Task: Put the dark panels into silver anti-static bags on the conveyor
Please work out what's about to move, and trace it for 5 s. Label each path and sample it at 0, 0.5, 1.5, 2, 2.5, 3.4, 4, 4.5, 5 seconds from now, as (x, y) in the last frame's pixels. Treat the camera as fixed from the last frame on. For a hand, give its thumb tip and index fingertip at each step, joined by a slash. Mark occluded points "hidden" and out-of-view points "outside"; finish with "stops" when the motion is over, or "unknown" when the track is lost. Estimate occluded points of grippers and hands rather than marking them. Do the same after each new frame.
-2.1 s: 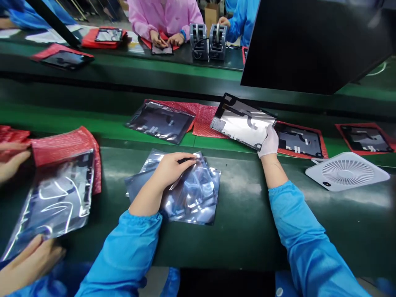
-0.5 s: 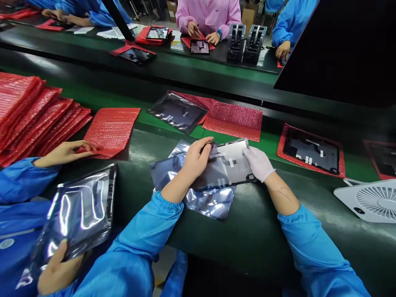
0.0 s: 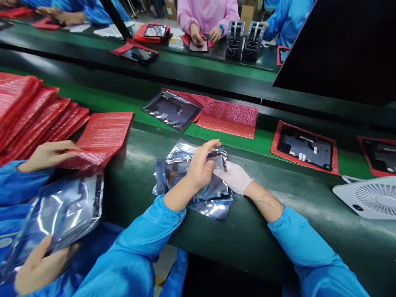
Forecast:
dark panel: (198, 176) (251, 129) (243, 128) (208, 110) stops
dark panel: (305, 148) (305, 148) (305, 148) (305, 148) (305, 148) (305, 148) (260, 133) (254, 142) (246, 157)
silver anti-static bag: (193, 176) (249, 129) (240, 127) (208, 110) stops
silver anti-static bag: hidden (197, 181) (197, 181) (197, 181) (197, 181) (197, 181) (197, 181) (197, 181) (185, 173)
left hand: (210, 164)/(218, 141) (220, 156)/(221, 150) (230, 164)/(231, 164) (228, 161)/(229, 162) (227, 159)/(229, 159) (230, 170)/(229, 169) (231, 168)/(233, 170) (225, 161)/(227, 163) (205, 143)/(209, 143)
right hand: (213, 169)/(211, 165) (266, 130)/(264, 135) (254, 137)/(262, 142) (255, 115)/(256, 124) (301, 146)/(296, 147) (292, 146)/(294, 145) (286, 139)/(278, 146) (270, 149)/(266, 153) (270, 150)/(263, 151)

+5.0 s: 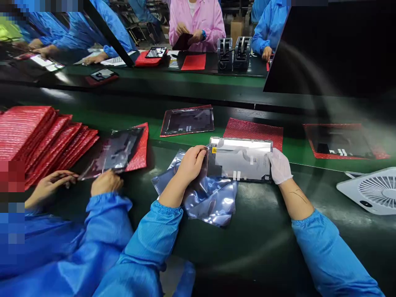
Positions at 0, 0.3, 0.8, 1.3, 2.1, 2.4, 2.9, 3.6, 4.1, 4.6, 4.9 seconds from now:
dark panel: (240, 160) (244, 165) (220, 179) (222, 182) (220, 181) (228, 170) (211, 173) (202, 177) (213, 144) (211, 129) (205, 127)
silver anti-static bag: (186, 181) (190, 178) (185, 182) (185, 184) (176, 187) (174, 176) (204, 174) (201, 177) (214, 144) (212, 129) (205, 127)
left hand: (203, 151)/(207, 150) (207, 153)/(210, 149) (214, 160)/(216, 155) (212, 160)/(218, 159) (209, 158)/(213, 160) (208, 158)/(210, 151) (240, 185)/(235, 159) (236, 200)/(242, 168) (249, 208)/(254, 206) (238, 179)/(237, 164) (232, 176)/(232, 161)
right hand: (267, 152)/(261, 153) (269, 153)/(265, 155) (242, 163)/(239, 161) (244, 160)/(243, 159) (240, 165)/(242, 156) (253, 155)/(255, 147) (239, 165)/(242, 153) (228, 182)/(225, 182) (228, 139)/(225, 140) (242, 123)/(242, 134) (268, 161)/(268, 171)

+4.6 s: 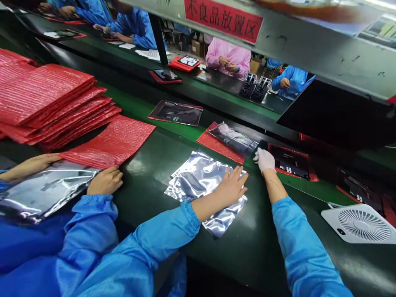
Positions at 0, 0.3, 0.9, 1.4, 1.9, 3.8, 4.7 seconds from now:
dark panel: (290, 163) (290, 163) (290, 163) (290, 163) (290, 163) (268, 153) (267, 175)
silver anti-static bag: (207, 188) (207, 188) (207, 188) (207, 188) (207, 188) (207, 188) (209, 177)
left hand: (245, 189)/(247, 175) (241, 185)/(243, 171) (240, 186)/(239, 185) (245, 192)/(236, 189) (245, 199)/(234, 193) (238, 175)/(237, 176) (226, 158)/(226, 160)
right hand: (262, 142)/(257, 151) (275, 178)/(271, 188) (270, 181)/(268, 190) (267, 186)/(264, 194) (267, 186)/(264, 194) (280, 161)/(281, 167) (282, 177)/(275, 173)

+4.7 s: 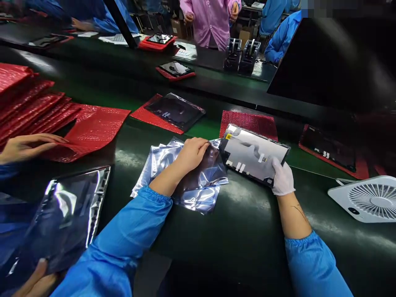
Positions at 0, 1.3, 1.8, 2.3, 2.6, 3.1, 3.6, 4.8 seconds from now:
dark panel: (254, 156) (248, 169) (255, 171) (216, 180) (203, 188) (217, 116) stops
silver anti-static bag: (191, 167) (189, 168) (187, 170) (193, 175) (198, 186) (217, 116) stops
left hand: (206, 144)/(209, 146) (210, 147)/(213, 147) (212, 146)/(213, 147) (225, 157)/(226, 153) (223, 162)/(230, 154) (225, 161)/(225, 150) (227, 169)/(228, 164) (228, 169)/(226, 171)
right hand: (273, 156)/(268, 153) (267, 165)/(258, 163) (275, 165)/(269, 165) (235, 168)/(236, 161) (223, 167)/(221, 165) (261, 128)/(258, 136) (255, 156)/(253, 161) (254, 157)/(250, 160)

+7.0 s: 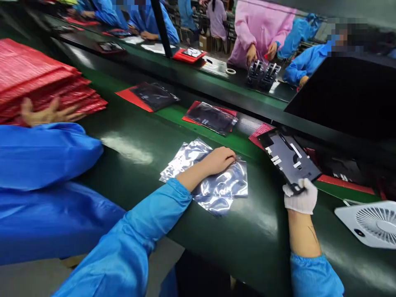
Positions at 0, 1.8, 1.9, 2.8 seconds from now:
dark panel: (289, 158) (226, 190) (229, 189) (255, 133)
silver anti-static bag: (213, 175) (224, 190) (228, 188) (255, 133)
left hand: (235, 159)/(237, 161) (253, 175)/(253, 171) (253, 173)/(253, 167) (241, 170)/(241, 166)

